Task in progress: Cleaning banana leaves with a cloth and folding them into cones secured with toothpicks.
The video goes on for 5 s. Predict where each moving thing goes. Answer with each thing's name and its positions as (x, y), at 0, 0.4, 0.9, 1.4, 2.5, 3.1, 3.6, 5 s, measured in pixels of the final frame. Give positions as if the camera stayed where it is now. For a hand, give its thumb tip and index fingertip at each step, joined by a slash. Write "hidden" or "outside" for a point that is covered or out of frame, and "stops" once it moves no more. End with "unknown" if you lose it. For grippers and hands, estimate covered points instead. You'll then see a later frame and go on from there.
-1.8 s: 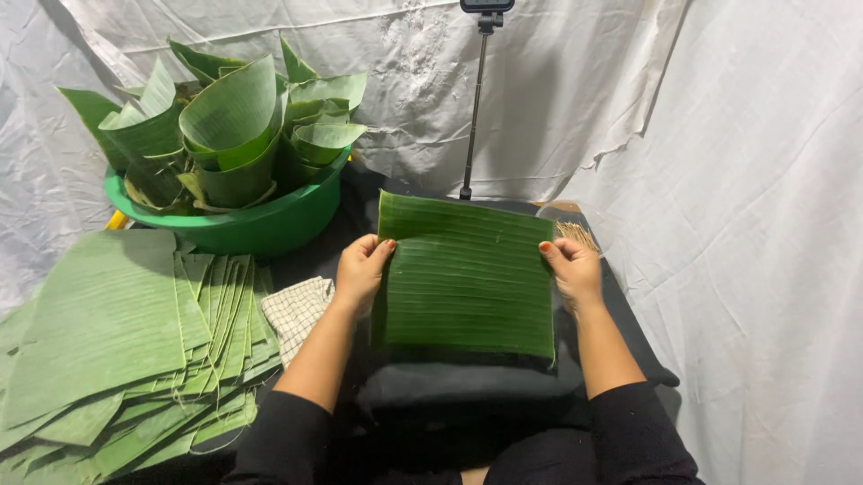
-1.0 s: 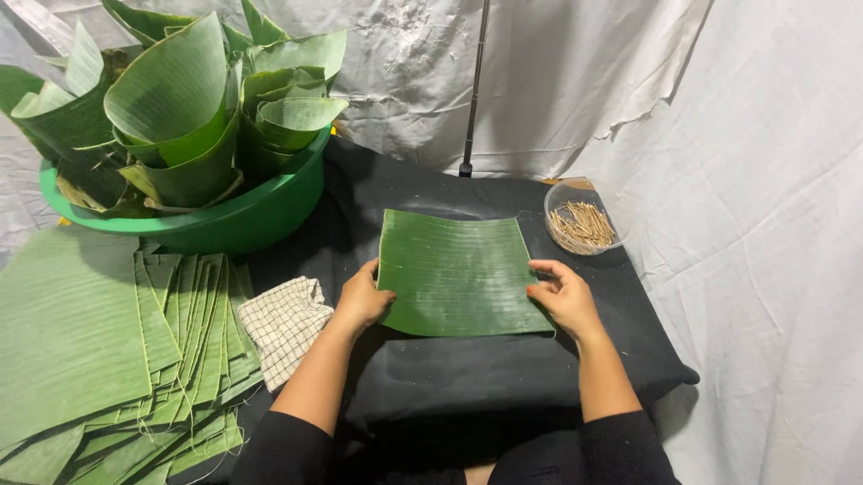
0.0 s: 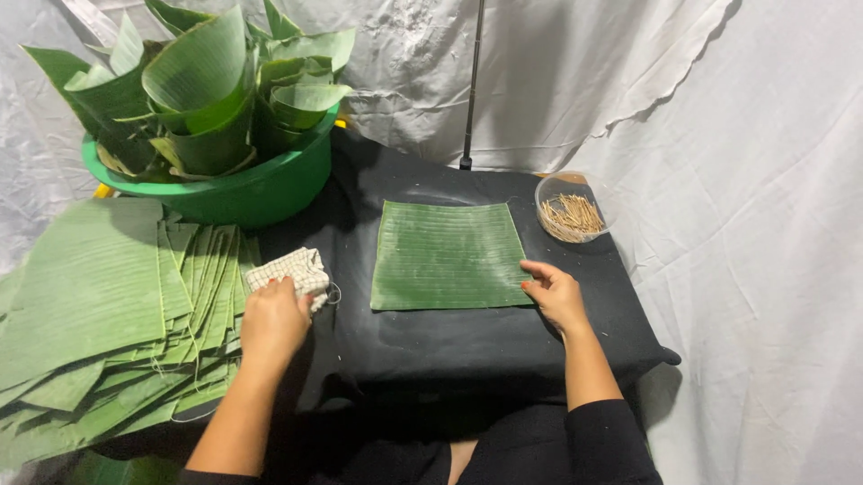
white checkered cloth: (290, 280) (291, 284) (291, 284) (292, 275) (372, 266) (452, 251) (438, 229) (416, 224)
left hand: (307, 299)/(288, 293) (308, 306)/(291, 303) (310, 303)/(303, 288) (297, 293)/(297, 279) (401, 277)/(397, 258) (481, 264)/(475, 245) (456, 237)/(445, 226) (437, 230)/(416, 211)
right hand: (523, 290)/(522, 266) (523, 286)/(534, 253) stops

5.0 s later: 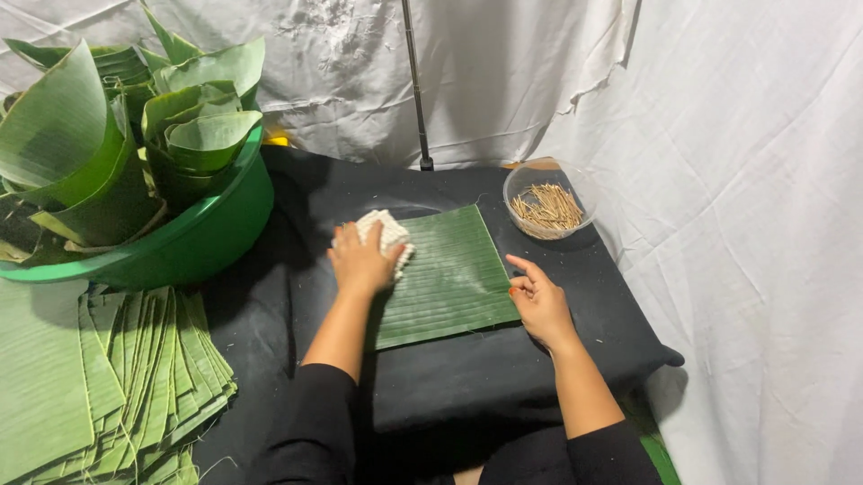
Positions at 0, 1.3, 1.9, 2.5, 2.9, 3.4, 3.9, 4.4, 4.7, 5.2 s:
white checkered cloth: (379, 242) (417, 300) (410, 284) (490, 267) (387, 262) (460, 234) (456, 277) (397, 311) (485, 307) (596, 301)
left hand: (403, 244)/(379, 225) (368, 321)/(361, 289) (365, 320)/(359, 287) (361, 327)/(355, 293) (359, 327)/(352, 294) (359, 326)/(353, 293) (360, 328)/(354, 294) (363, 325)/(356, 292) (364, 328)/(358, 293) (372, 365)/(373, 311)
right hand: (515, 295)/(509, 258) (399, 299)/(400, 272) (405, 279)/(397, 258) (476, 262)/(468, 242) (375, 268)/(371, 246) (449, 224)/(448, 215) (445, 276)/(438, 253) (392, 321)/(379, 300) (478, 300)/(465, 278) (578, 292)/(575, 270)

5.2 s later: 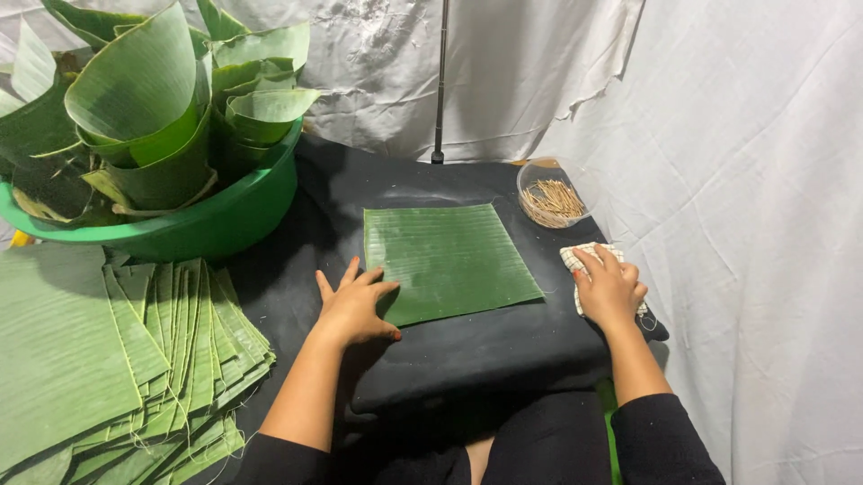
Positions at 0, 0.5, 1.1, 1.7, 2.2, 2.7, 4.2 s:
square green banana leaf: (444, 261) (443, 257) (449, 256) (467, 261) (444, 271) (442, 271) (445, 242)
left hand: (398, 337)/(395, 288) (387, 300)/(392, 297) (367, 275)/(373, 269) (367, 209)/(371, 201) (364, 228)/(367, 224) (400, 258)/(362, 222) (395, 251)/(369, 226)
right hand: (578, 275)/(574, 254) (551, 303)/(536, 279) (550, 274)/(547, 271) (561, 200)/(562, 209) (506, 254)/(515, 211) (505, 253)/(499, 237) (489, 251)/(498, 265)

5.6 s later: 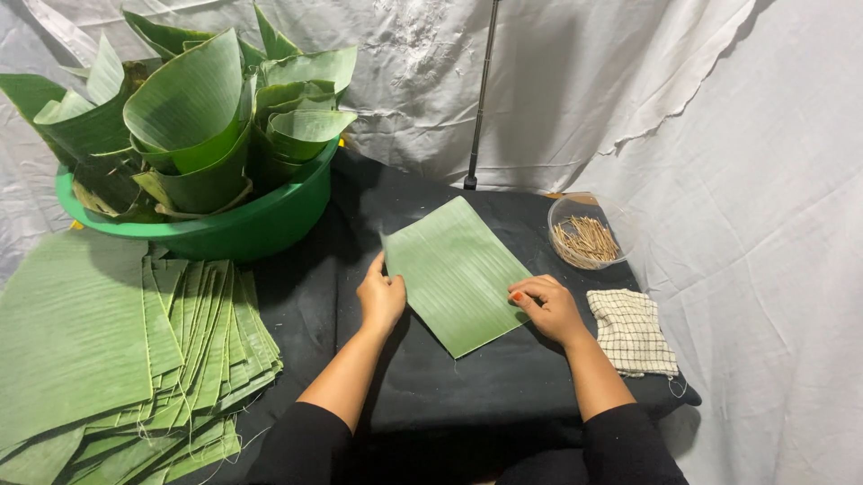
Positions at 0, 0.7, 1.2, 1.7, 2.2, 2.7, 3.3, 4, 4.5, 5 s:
square green banana leaf: (458, 275) (474, 289) (475, 295) (475, 312) (483, 314) (477, 307) (475, 301) stops
left hand: (400, 282)/(386, 257) (426, 299)/(446, 272) (419, 305)/(440, 287) (416, 317)/(443, 306) (428, 340)/(434, 292) (394, 320)/(421, 281) (396, 300)/(408, 280) (406, 331)/(428, 286) (411, 314)/(416, 298) (398, 300)/(403, 293)
right hand: (513, 292)/(514, 301) (521, 290)/(514, 299) (529, 280)/(514, 281) (516, 266)/(495, 270) (497, 294)/(496, 283) (499, 291)/(498, 282) (501, 295)/(496, 278) (501, 296)/(495, 282) (511, 297)/(489, 292) (509, 295)/(490, 281)

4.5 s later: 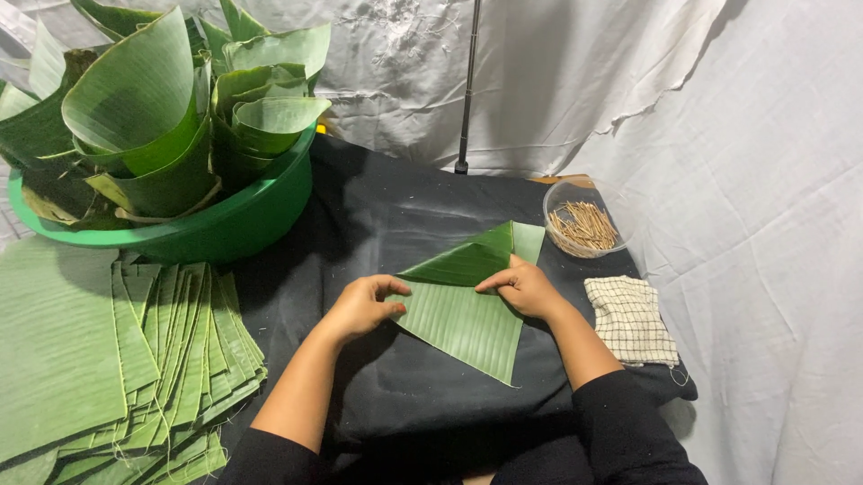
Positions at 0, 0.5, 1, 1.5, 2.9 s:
square green banana leaf: (471, 295) (470, 293) (467, 297) (466, 297) (465, 274)
left hand: (401, 313)/(406, 295) (387, 299)/(393, 291) (388, 334)/(417, 285) (391, 332)/(408, 301) (389, 286)/(391, 294)
right hand: (504, 289)/(482, 286) (502, 288)/(482, 274) (505, 289)/(486, 278) (506, 287)/(487, 277) (530, 282)/(471, 277)

